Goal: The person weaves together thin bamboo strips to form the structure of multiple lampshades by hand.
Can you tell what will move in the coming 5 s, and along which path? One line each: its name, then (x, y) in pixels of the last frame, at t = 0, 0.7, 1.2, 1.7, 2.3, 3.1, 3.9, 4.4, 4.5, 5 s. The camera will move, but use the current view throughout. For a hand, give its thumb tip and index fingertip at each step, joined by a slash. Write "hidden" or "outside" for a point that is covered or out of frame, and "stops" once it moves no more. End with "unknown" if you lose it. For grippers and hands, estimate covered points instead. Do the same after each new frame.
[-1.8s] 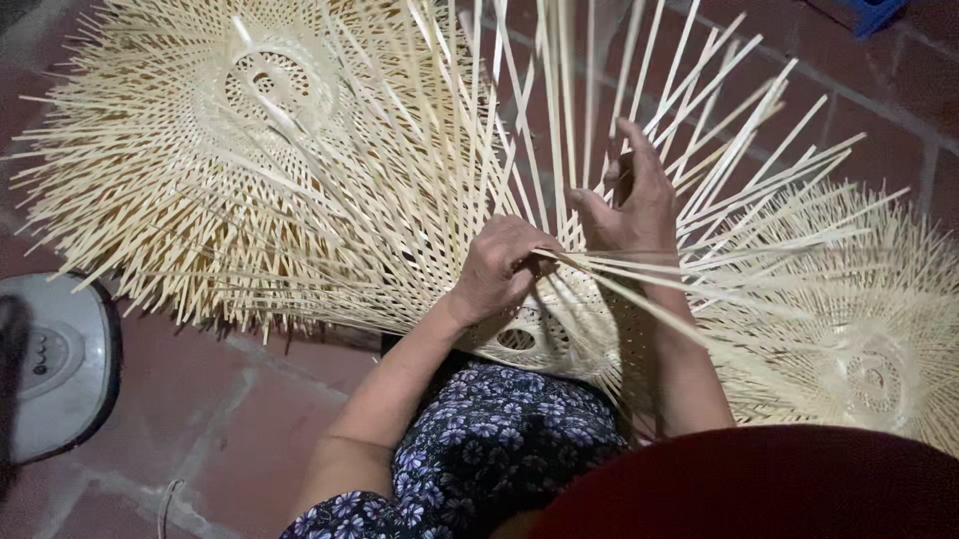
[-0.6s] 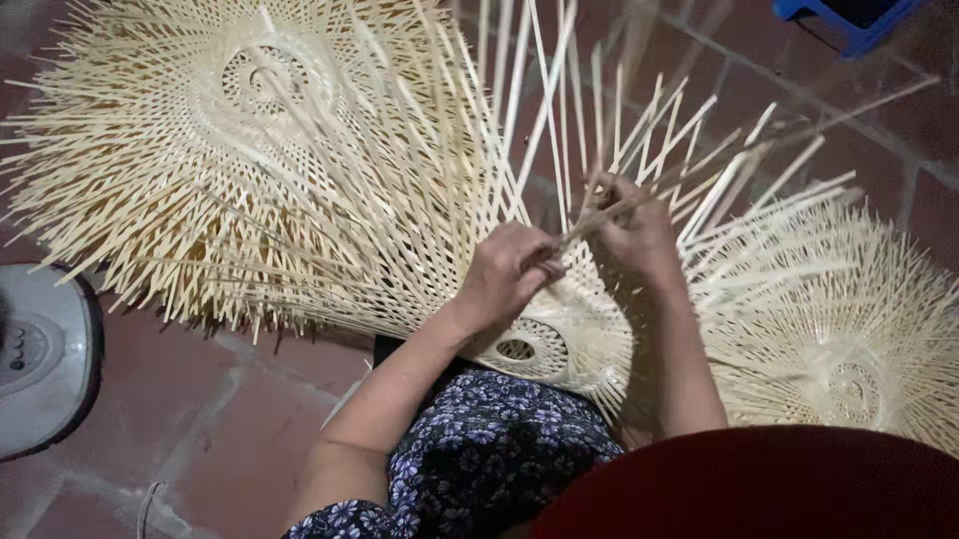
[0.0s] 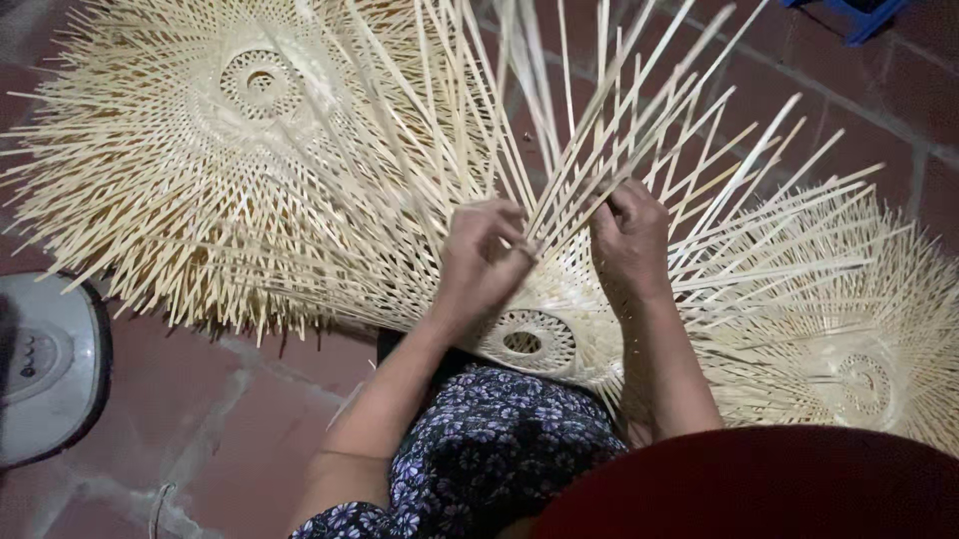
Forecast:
left hand: (543, 238)/(521, 237) (559, 274)/(558, 244) (563, 262)/(561, 268) (551, 265)/(544, 245) (578, 279)/(573, 274) (557, 262)/(548, 234) (580, 276)/(566, 269) (582, 270)/(570, 259) (585, 276)/(573, 262) (551, 250)/(527, 253)
right hand: (593, 193)/(583, 185) (611, 209)/(613, 204) (575, 224)/(582, 220) (648, 276)/(624, 271) (588, 215)/(593, 197) (662, 252)/(626, 253) (563, 235)/(574, 216) (569, 240)/(573, 216) (559, 249)/(565, 228) (601, 237)/(596, 234)

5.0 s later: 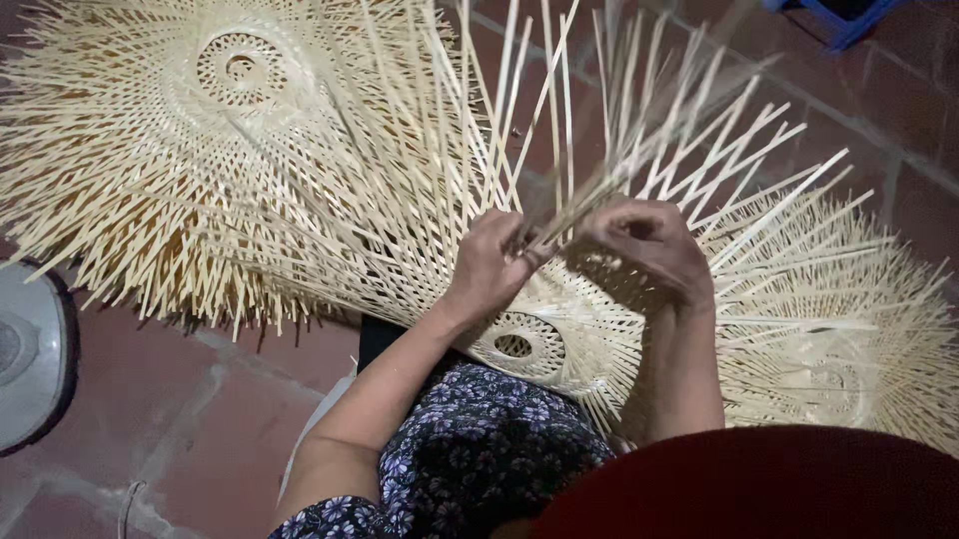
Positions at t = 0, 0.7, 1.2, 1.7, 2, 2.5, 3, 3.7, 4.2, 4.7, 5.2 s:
partly woven bamboo lampshade: (545, 301) (549, 295) (554, 303) (556, 305) (550, 298) (550, 300) (554, 302) (554, 304) (553, 304) (551, 298) (564, 283)
left hand: (548, 249)/(525, 251) (531, 232)/(490, 174) (570, 271)/(538, 209) (579, 265)/(564, 262) (557, 243)/(547, 252) (553, 251)/(543, 242) (551, 252)/(553, 255) (579, 274)/(569, 260) (579, 276)/(571, 261) (555, 242)/(545, 215) (504, 237)/(477, 188)
right hand: (599, 237)/(594, 234) (592, 211)/(607, 177) (606, 196)/(605, 192) (562, 233)/(575, 221) (608, 230)/(611, 224) (634, 275)/(621, 264) (577, 201)/(583, 200) (560, 229)/(566, 198) (565, 231)/(573, 208) (644, 254)/(613, 242) (597, 194)/(606, 149)

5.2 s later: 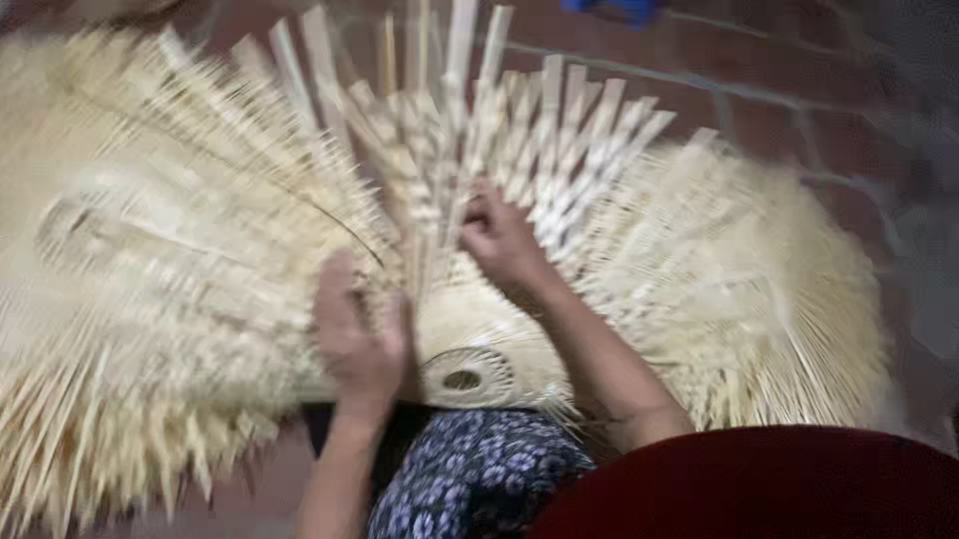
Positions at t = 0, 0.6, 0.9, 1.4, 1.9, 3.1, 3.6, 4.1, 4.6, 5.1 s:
partly woven bamboo lampshade: (465, 322) (441, 198) (424, 90) (444, 304) (458, 320) (472, 325) (485, 329) (482, 337) (485, 340) (493, 344)
left hand: (393, 300)/(346, 265) (379, 180)/(362, 173) (379, 183)/(360, 171) (371, 273)/(362, 266) (373, 272)/(369, 267) (438, 299)/(417, 260) (448, 296)/(447, 265) (456, 298)/(453, 279) (458, 309)/(462, 285) (458, 300)/(456, 280)
right hand: (467, 231)/(461, 190) (454, 93)/(464, 35) (473, 102)/(476, 70) (480, 230)/(472, 208) (480, 233)/(471, 233) (477, 231)/(460, 225) (476, 215)/(464, 206) (474, 233)/(471, 209) (476, 237)/(475, 217) (493, 249)/(497, 240)

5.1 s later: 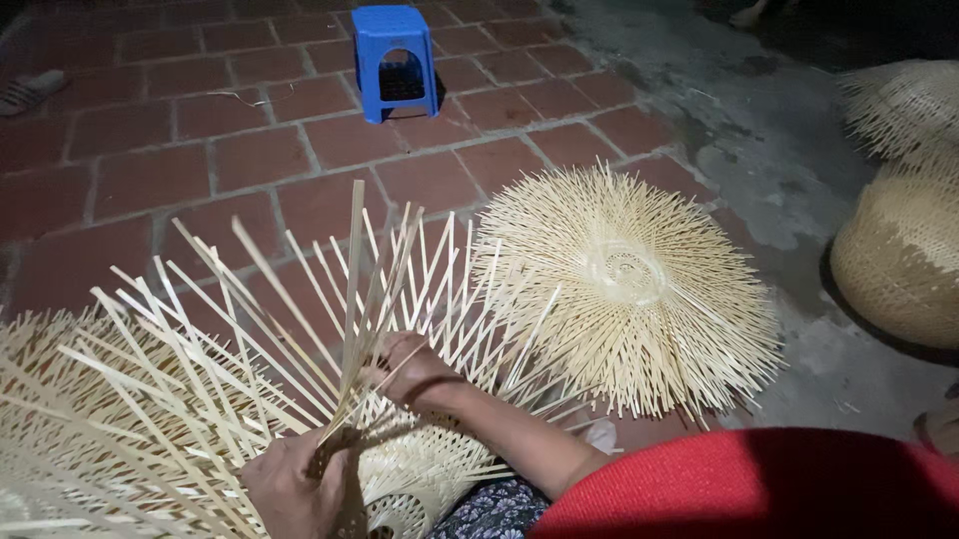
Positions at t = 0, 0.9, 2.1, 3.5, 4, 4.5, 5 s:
partly woven bamboo lampshade: (402, 464) (396, 473) (357, 474) (369, 474) stops
left hand: (348, 445)/(334, 430) (357, 439)/(344, 426) (345, 429)/(331, 413) (354, 428)/(350, 431) (351, 428)/(343, 429) (338, 432)/(341, 433) (347, 425)/(350, 426)
right hand: (360, 378)/(363, 365) (331, 423)/(342, 391) (390, 386)/(371, 396) (337, 408)/(339, 392) (352, 372)/(349, 356) (334, 374)/(336, 369) (343, 410)/(349, 399)

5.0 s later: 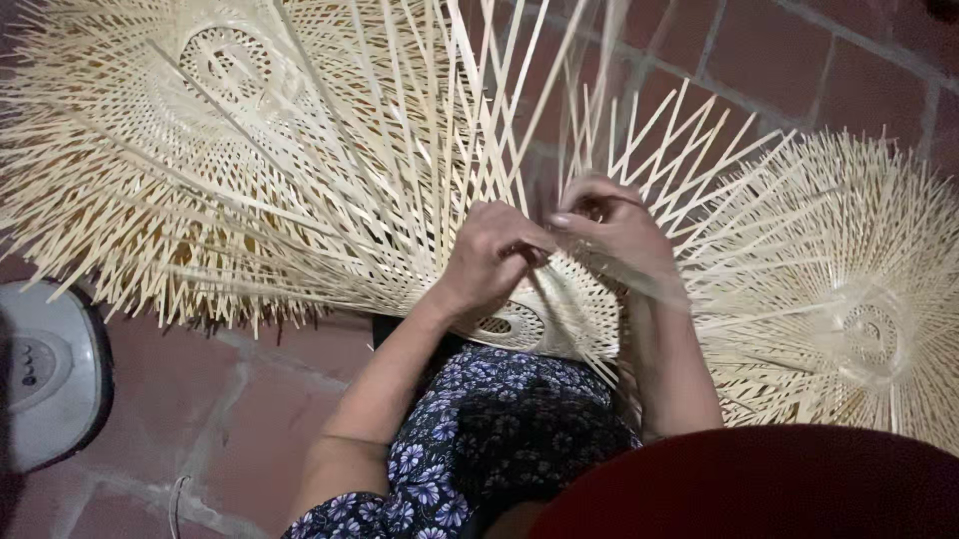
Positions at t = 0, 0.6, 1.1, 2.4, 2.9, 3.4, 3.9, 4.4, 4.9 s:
partly woven bamboo lampshade: (529, 290) (532, 282) (544, 266) (554, 283) (545, 281) (550, 278) (549, 294) (547, 294) (537, 277)
left hand: (552, 242)/(553, 244) (548, 247)/(529, 237) (525, 202)/(502, 147) (534, 239)/(539, 219) (549, 232)/(553, 233) (549, 235)/(545, 219) (557, 240)/(558, 234) (554, 241)/(555, 234) (549, 228)/(554, 229)
right hand: (549, 225)/(558, 219) (583, 192)/(579, 168) (587, 189)/(590, 168) (600, 166)/(598, 162) (556, 212)/(566, 179) (642, 212)/(604, 194) (580, 196)/(582, 191) (582, 196)/(582, 206) (578, 190)/(581, 181)

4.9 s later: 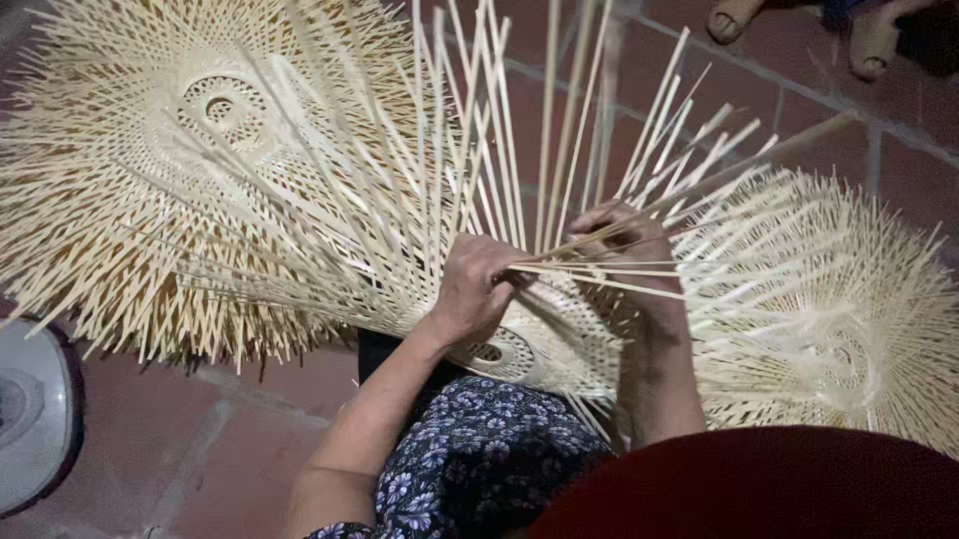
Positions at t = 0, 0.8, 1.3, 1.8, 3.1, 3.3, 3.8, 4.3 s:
left hand: (535, 268)/(540, 268) (537, 275)/(536, 261) (530, 277)/(534, 269) (535, 280)/(539, 272) (534, 270)/(539, 239) (496, 257)/(470, 217) (520, 270)/(492, 230) (537, 282)/(525, 254)
right hand: (561, 233)/(563, 225) (579, 229)/(576, 209) (562, 236)/(566, 235) (542, 258)/(551, 246) (559, 231)/(569, 218) (569, 231)/(571, 232) (572, 232)/(570, 244) (570, 234)/(565, 232)

